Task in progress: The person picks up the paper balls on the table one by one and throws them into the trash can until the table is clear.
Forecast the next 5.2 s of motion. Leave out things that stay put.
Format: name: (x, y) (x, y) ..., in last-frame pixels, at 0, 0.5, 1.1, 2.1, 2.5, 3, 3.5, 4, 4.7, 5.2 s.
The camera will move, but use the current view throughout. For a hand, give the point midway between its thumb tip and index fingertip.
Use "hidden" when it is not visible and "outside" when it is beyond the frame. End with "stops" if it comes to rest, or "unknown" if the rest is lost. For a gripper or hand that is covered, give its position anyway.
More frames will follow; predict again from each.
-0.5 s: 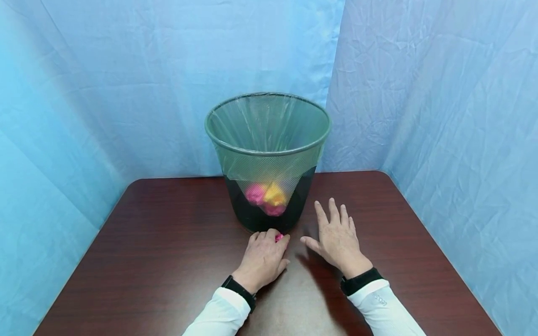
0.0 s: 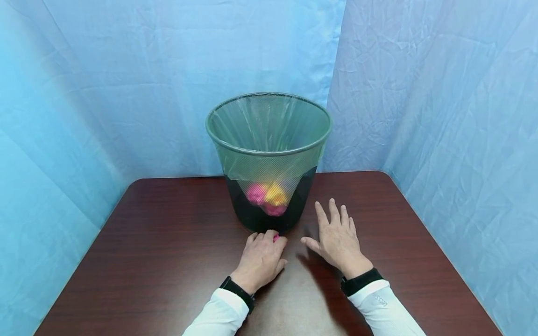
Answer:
pink crumpled paper ball: (276, 240) (280, 251) (278, 256) (275, 257) (272, 250) (265, 240) (259, 229) (257, 219) (249, 198) (238, 179)
left hand: (287, 251) (281, 252) (278, 253) (276, 257) (273, 251) (269, 240) (264, 230) (264, 220) (260, 198) (249, 178)

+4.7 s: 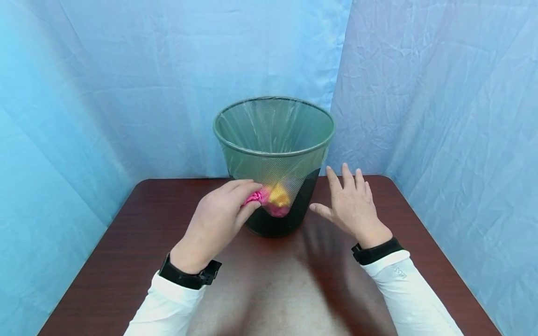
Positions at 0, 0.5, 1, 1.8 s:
pink crumpled paper ball: (254, 197) (245, 178) (238, 157) (248, 137)
left hand: (264, 197) (254, 178) (250, 156) (258, 135)

